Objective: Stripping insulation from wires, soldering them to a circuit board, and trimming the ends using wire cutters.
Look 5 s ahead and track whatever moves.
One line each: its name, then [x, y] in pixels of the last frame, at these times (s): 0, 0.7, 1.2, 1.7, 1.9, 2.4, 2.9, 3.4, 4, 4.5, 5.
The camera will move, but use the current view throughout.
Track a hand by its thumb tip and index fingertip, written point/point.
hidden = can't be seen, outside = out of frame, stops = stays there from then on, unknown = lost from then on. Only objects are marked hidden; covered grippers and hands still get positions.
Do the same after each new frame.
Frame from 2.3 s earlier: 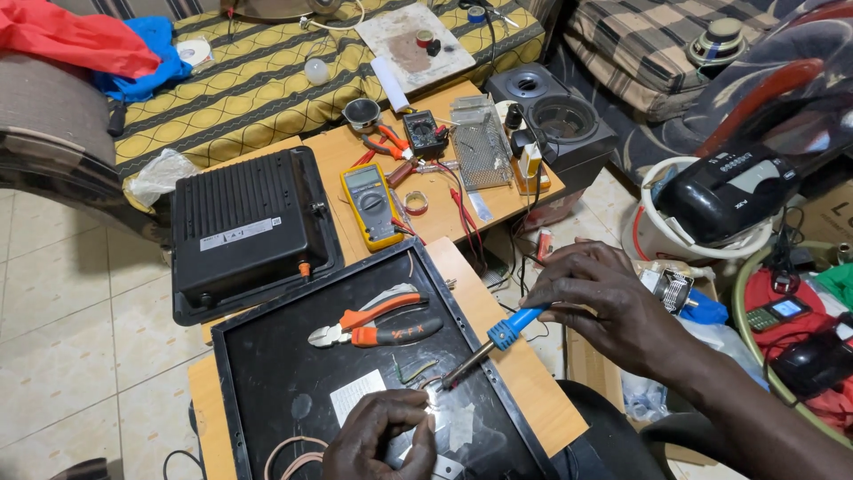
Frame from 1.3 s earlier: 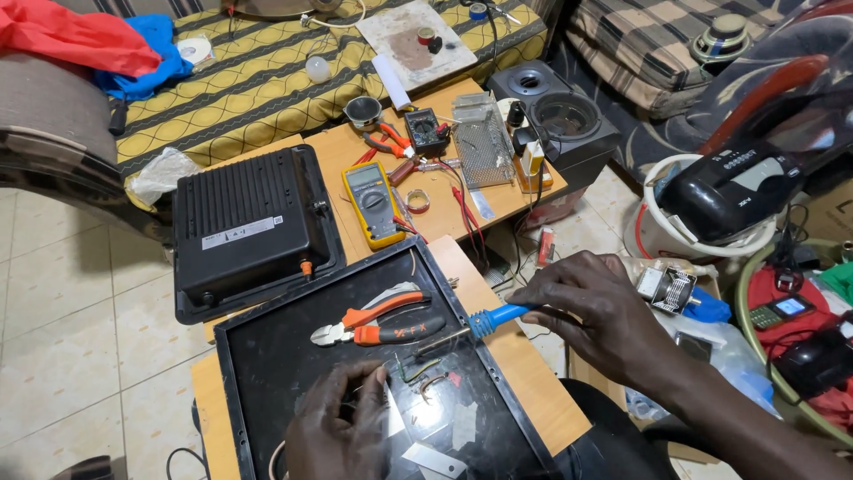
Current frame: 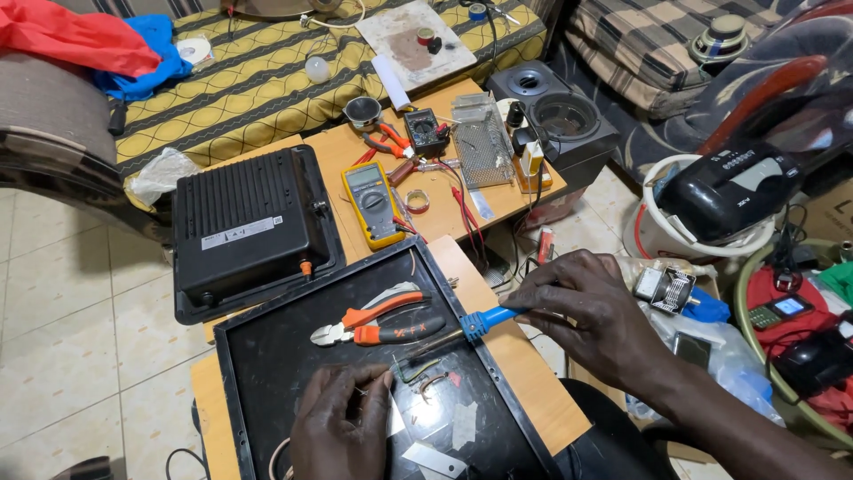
blue soldering iron: [476, 325] [474, 325] [474, 325] [475, 323] [475, 323] [480, 323] [494, 302] [517, 234] [490, 149] [477, 150] [482, 151]
left hand: [386, 381]/[386, 366] [386, 379]/[385, 367] [385, 378]/[384, 364] [384, 374]/[387, 368] [386, 375]/[390, 371] [383, 374]/[386, 366] [375, 372]/[370, 370] [364, 371]/[370, 366] [357, 370]/[359, 371] [358, 378]/[369, 369] [361, 375]/[353, 360]
right hand: [525, 324]/[507, 299] [524, 325]/[508, 301] [524, 325]/[508, 301] [527, 323]/[510, 300] [525, 323]/[508, 298] [529, 319]/[512, 296] [542, 305]/[527, 280] [556, 259]/[550, 235] [507, 190]/[490, 171] [497, 191]/[483, 171] [487, 194]/[486, 166]

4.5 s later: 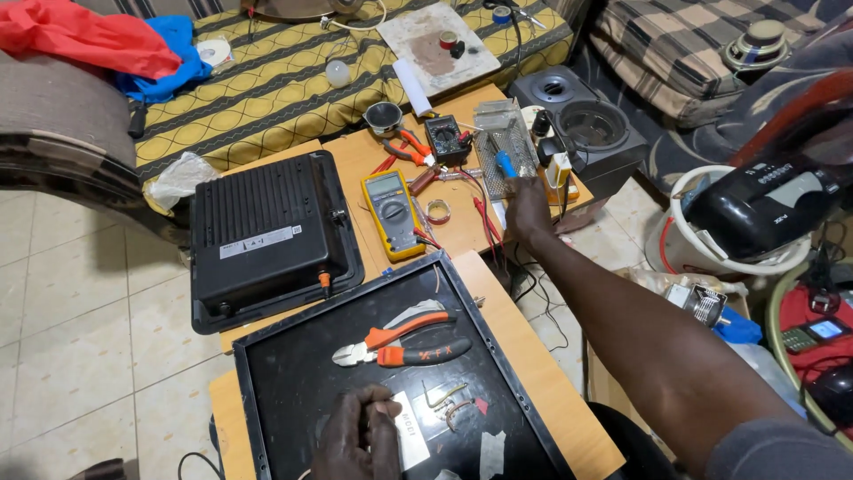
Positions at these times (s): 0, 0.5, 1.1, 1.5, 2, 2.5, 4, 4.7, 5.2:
orange and black wire cutters: [385, 348] [385, 348] [386, 348] [433, 281] [514, 366] [526, 373] [506, 369] stops
short green-yellow wire: [445, 396] [445, 396] [445, 396] [452, 390] [458, 388] [459, 383] [461, 374] stops
left hand: [382, 403]/[392, 393] [384, 401]/[375, 383] [427, 405]/[417, 392] [438, 403]/[430, 389] [445, 395]/[438, 382] [448, 391]/[444, 380] [458, 386]/[457, 375] stops
right hand: [523, 203]/[507, 182] [513, 207]/[512, 178] [407, 366]/[385, 327] [435, 311]/[425, 268] [511, 392]/[507, 368] [520, 408]/[537, 395] [513, 390]/[506, 369] [507, 394]/[538, 381] [509, 395]/[532, 376]

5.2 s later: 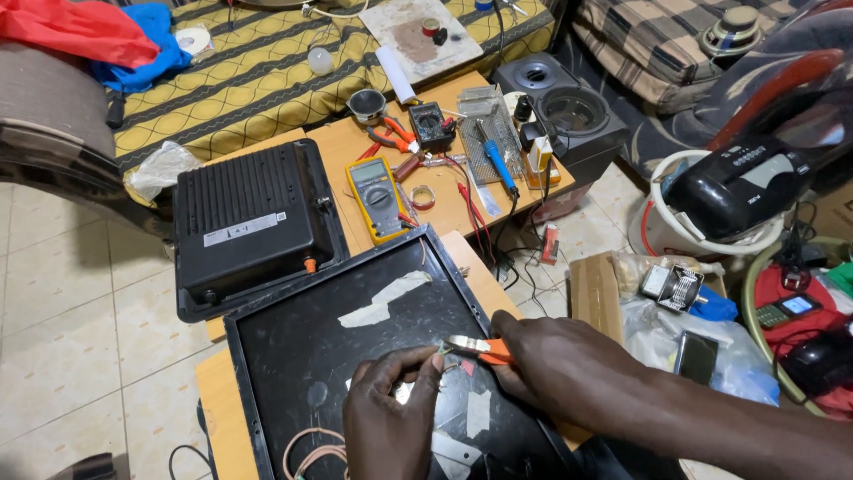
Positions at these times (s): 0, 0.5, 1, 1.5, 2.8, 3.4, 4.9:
orange and black wire cutters: [492, 351] [529, 320] [533, 374] [507, 363] [484, 326] [488, 328] [504, 369]
short brown wire: [443, 378] [443, 378] [452, 369] [456, 361] stops
left hand: [436, 359]/[438, 351] [412, 378]/[404, 360] [449, 379]/[452, 368] [449, 366]/[448, 361] [450, 367]/[455, 363] stops
right hand: [488, 368]/[511, 349] [509, 336]/[526, 349] [520, 395]/[528, 378] [501, 382]/[503, 361] [476, 356]/[481, 332] [472, 349]/[481, 331] [497, 385]/[510, 371]

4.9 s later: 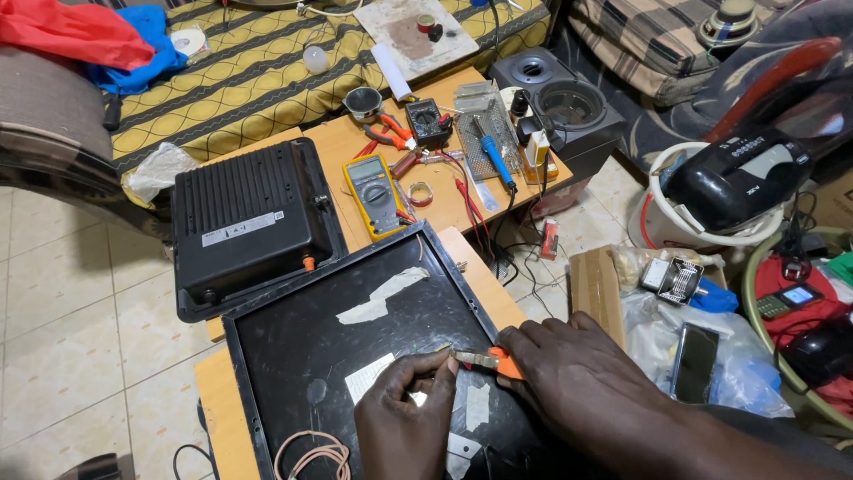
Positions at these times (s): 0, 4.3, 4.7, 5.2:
orange and black wire cutters: [500, 361] [443, 407] stops
left hand: [451, 363]/[452, 359] [267, 423]/[259, 424] [396, 369]/[384, 363] [365, 378]/[372, 382]
right hand: [493, 377]/[507, 363] [480, 334]/[473, 323] [487, 318]/[483, 304] [491, 347]/[479, 334]

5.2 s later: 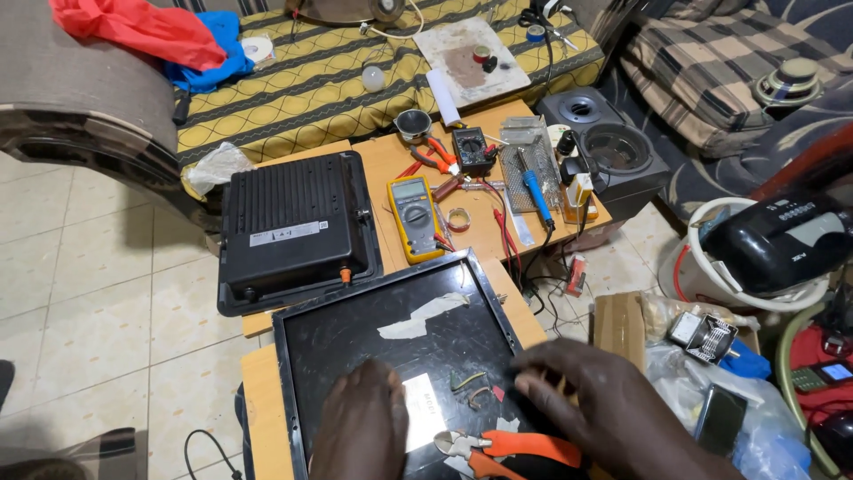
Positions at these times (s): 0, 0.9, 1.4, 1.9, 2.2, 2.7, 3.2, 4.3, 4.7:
left hand: [391, 395]/[398, 399] [450, 422]/[462, 419] [440, 420]/[448, 434] [414, 422]/[410, 423] [381, 415]/[379, 406] [413, 412]/[414, 404] [441, 414]/[450, 392] [416, 400]/[413, 384] [387, 407]/[389, 414]
right hand: [523, 385]/[510, 368] [473, 433]/[461, 419] [454, 421]/[451, 423] [479, 391]/[474, 384] [514, 379]/[506, 375] [495, 392]/[493, 389] [489, 394]/[486, 385] [474, 390]/[467, 384] [491, 379]/[482, 370]

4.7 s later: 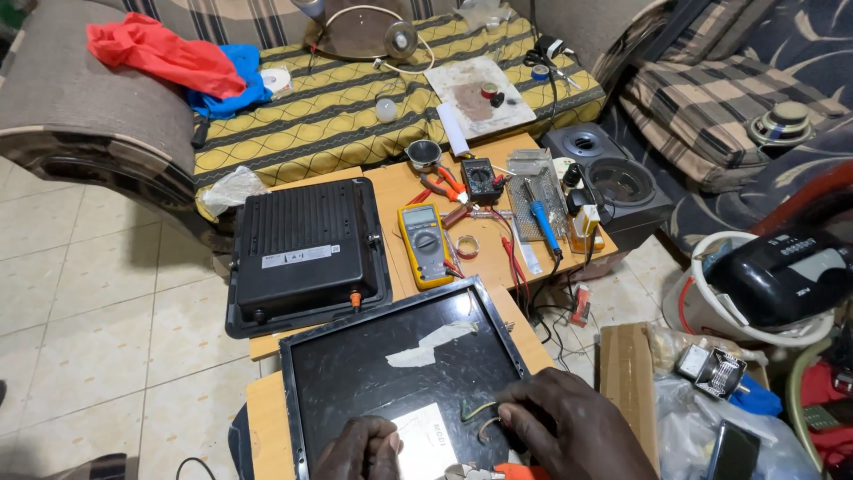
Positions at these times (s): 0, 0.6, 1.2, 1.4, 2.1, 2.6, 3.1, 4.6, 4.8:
orange and black wire cutters: [508, 472] [508, 475] hidden hidden hidden outside hidden hidden hidden
left hand: [397, 440]/[399, 447] [432, 452]/[437, 451] [443, 453]/[445, 452] [436, 453]/[439, 449] [425, 435]/[425, 440] [422, 427]/[424, 429] [444, 435]/[446, 440] [439, 408]/[442, 404] [441, 413]/[439, 410]
right hand: [507, 412]/[497, 402] outside/[497, 464] [502, 465]/[508, 463] [493, 460]/[492, 450] [500, 439]/[503, 437] [515, 329]/[523, 327] [455, 425]/[452, 423] [511, 387]/[509, 384] [503, 395]/[509, 397]

